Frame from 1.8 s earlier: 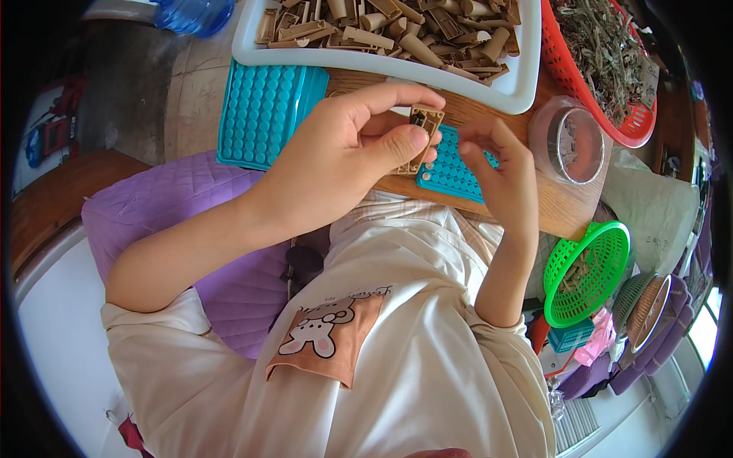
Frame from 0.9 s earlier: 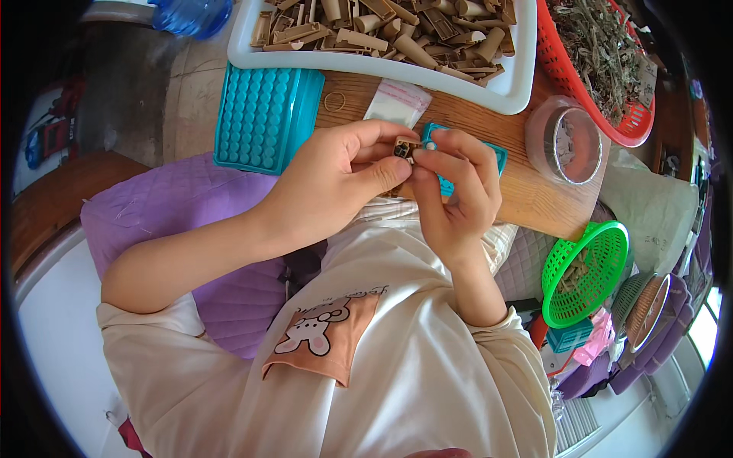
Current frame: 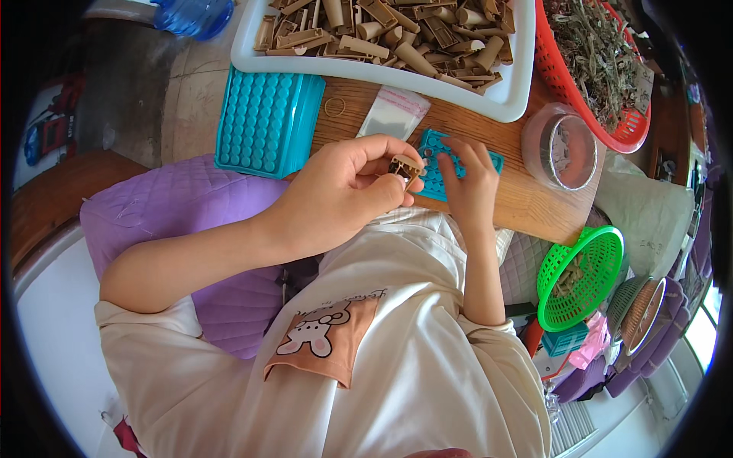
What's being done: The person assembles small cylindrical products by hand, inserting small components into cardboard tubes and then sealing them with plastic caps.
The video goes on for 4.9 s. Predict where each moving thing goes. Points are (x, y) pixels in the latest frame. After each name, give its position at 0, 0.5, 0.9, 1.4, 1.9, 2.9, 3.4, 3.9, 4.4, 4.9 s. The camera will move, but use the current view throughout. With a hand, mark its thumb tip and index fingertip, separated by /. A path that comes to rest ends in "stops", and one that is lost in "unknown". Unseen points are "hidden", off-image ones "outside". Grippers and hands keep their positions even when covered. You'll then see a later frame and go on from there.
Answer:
tan half-cylinder shell with battery slot: (402, 177) (401, 179) (381, 196) (381, 195) (400, 195) (398, 202) (405, 211) (394, 201) (390, 141) (403, 129)
tan half-cylinder cover shell: hidden hidden hidden hidden hidden hidden hidden hidden (479, 71) (428, 134)
LED module with bundled wire: (403, 171) (403, 171) (396, 175) (387, 180) (404, 186) hidden hidden hidden (391, 126) hidden
silver button battery: hidden (439, 163) (419, 170) (392, 180) hidden hidden hidden hidden (394, 131) hidden
silver button battery: hidden hidden hidden hidden (415, 191) hidden hidden hidden (394, 122) hidden
left hand: (396, 184)/(418, 168) (399, 184)/(414, 165) (393, 185)/(406, 173) (387, 182)/(403, 178) (401, 201)/(415, 176) (393, 211)/(405, 188) (404, 223)/(420, 210) (403, 196)/(416, 188) (379, 131)/(396, 111) (408, 147)/(415, 108)
right hand: (445, 158)/(449, 144) (438, 164)/(444, 158) (411, 181)/(412, 169) (432, 165)/(432, 156) (414, 189)/(428, 187) (411, 210)/(419, 199) (415, 198)/(420, 156) (378, 6)/outside (478, 96)/(480, 63) (426, 155)/(431, 127)

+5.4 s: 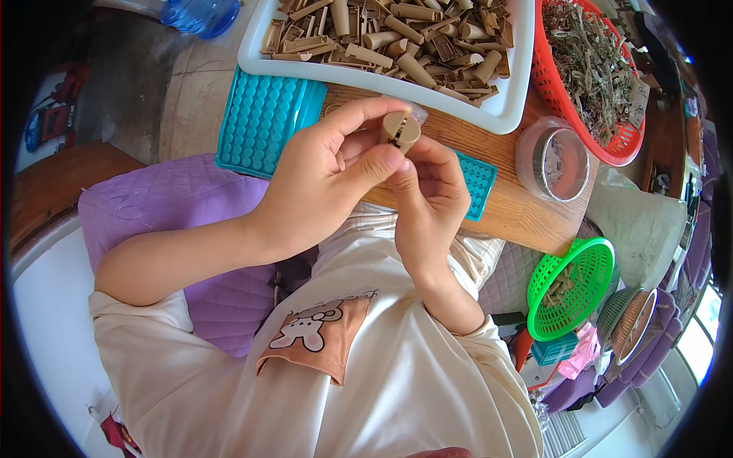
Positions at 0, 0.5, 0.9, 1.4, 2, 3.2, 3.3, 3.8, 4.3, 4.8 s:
tan half-cylinder shell with battery slot: (393, 129) (399, 159) (386, 154) (367, 129) (366, 149) (385, 184) (385, 184) (380, 165) (392, 177) (404, 203)
tan half-cylinder cover shell: (408, 135) (401, 172) (385, 164) (370, 125) (371, 149) (388, 187) (388, 188) (385, 167) (396, 179) (415, 206)
left hand: (405, 156)/(409, 114) (414, 196)/(411, 147) (406, 185)/(403, 148) (388, 132)/(388, 136) (391, 148)/(395, 159) (389, 160)/(405, 158) (388, 158)/(403, 158) (375, 139)/(398, 144) (399, 174)/(409, 149) (397, 222)/(405, 186)
right hand: (395, 161)/(406, 139) (340, 184)/(349, 162) (344, 176)/(347, 167) (364, 190)/(387, 153) (370, 170)/(372, 145) (569, 151)/(566, 144) (569, 151)/(566, 146) (575, 160)/(573, 151) (566, 160)/(564, 151) (568, 162)/(575, 154)

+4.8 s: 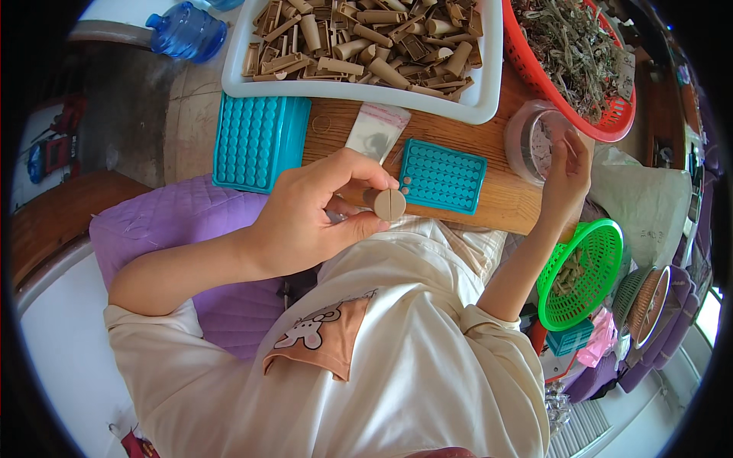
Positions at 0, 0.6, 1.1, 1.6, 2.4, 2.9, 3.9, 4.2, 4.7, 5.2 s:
tan half-cylinder shell with battery slot: (381, 203) (375, 191) (365, 190) (353, 209) (381, 166) (374, 146) (387, 171) (404, 180) (418, 187) (421, 175)
tan half-cylinder cover shell: (396, 205) (393, 190) (380, 186) (370, 205) (401, 168) (404, 154) (355, 111) stops
LED module with bundled wire: hidden hidden hidden hidden hidden (351, 201) (365, 216) (382, 221) (397, 209) (398, 195)
left hand: (378, 221)/(380, 186) (380, 214)/(375, 174) (379, 212)/(359, 176) (368, 223)/(346, 188) (382, 190)/(387, 146) (379, 160)/(382, 119) (383, 163)/(389, 141) (408, 166)/(408, 155) (433, 180)/(429, 167) (436, 162)/(432, 148)
right hand: (557, 144)/(564, 135) (356, 212)/(370, 174) (359, 213)/(359, 184) (344, 228)/(354, 193) (378, 198)/(378, 177) (400, 173)/(384, 163) (415, 174)/(423, 142) (418, 192)/(426, 157) (432, 188)/(437, 170) (437, 173)/(444, 157)

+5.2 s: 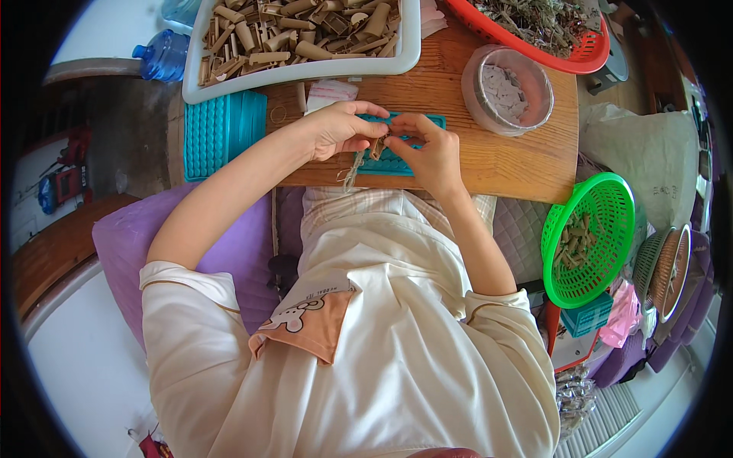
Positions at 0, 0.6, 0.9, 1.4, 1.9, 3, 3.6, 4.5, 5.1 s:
tan half-cylinder shell with battery slot: (377, 145) (382, 150) (382, 151) (387, 146) (379, 141) (369, 176) (366, 195) (382, 224) (378, 142)
LED module with bundled wire: (355, 168) (360, 171) (362, 171) (368, 172) (365, 171) (410, 236) hidden hidden hidden
left hand: (388, 129)/(387, 117) (391, 136)/(392, 125) (391, 140)/(391, 129) (393, 134)/(392, 127) (380, 132)/(386, 120) (373, 187)/(369, 161) (371, 192)/(371, 171) (394, 212)/(399, 203) (378, 125)/(406, 123)
right hand: (390, 140)/(395, 122) (395, 143)/(399, 125) (397, 144)/(398, 126) (402, 139)/(404, 119) (407, 139)/(404, 122) (416, 247)/(419, 244) (579, 367)/(582, 365) (539, 33)/(548, 32) unknown

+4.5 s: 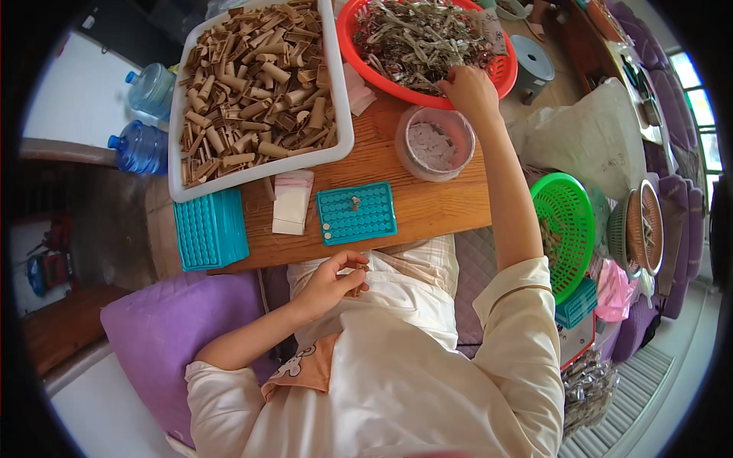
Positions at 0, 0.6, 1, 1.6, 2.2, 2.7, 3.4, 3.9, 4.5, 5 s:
tan half-cylinder shell with battery slot: (355, 284) (330, 224) (366, 258) (362, 254) (358, 250) (362, 250) (346, 245) (334, 241) (324, 244) (332, 252)
second LED module with bundled wire: hidden (458, 72) (411, 240) (398, 247) (395, 239) (395, 238) (386, 237) (370, 233) (362, 237) (372, 237)
left hand: (362, 272)/(365, 263) (327, 212)/(347, 206) (404, 248)/(397, 223) (392, 257)/(387, 240) (384, 245)/(379, 230) (381, 249)/(382, 231) (375, 238)/(376, 223) (354, 227)/(356, 222) (355, 240)/(341, 221) (359, 246)/(351, 234)
right hand: (446, 79)/(455, 75) (477, 42)/(464, 10) (400, 237)/(411, 225) (398, 251)/(410, 233) (404, 238)/(409, 233) (405, 238)/(409, 234) (401, 238)/(399, 231) (382, 244)/(381, 236) (380, 247)/(381, 242) (383, 242)/(384, 239)

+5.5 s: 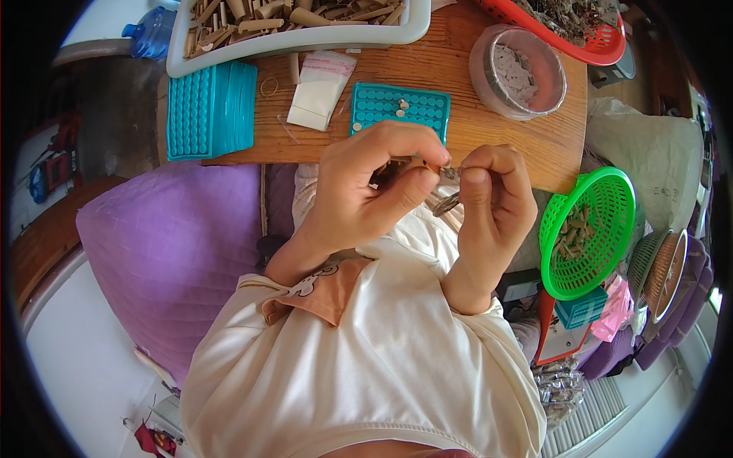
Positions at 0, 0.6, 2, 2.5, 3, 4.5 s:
tan half-cylinder shell with battery slot: (389, 173) (387, 152) (387, 144) (385, 142) (387, 140) (409, 132)
second LED module with bundled wire: (446, 173) (445, 170) (441, 148) (432, 140) (431, 141) (417, 140)
left hand: (427, 168)/(433, 156) (428, 157)/(431, 135) (432, 149)/(432, 119) (433, 152)/(425, 120) (433, 155)/(416, 126) (421, 158)/(414, 101)
right hand: (464, 164)/(465, 166) (465, 159)/(468, 159) (435, 159)/(455, 143) (441, 153)/(448, 127) (428, 160)/(438, 118) (428, 156)/(433, 149)

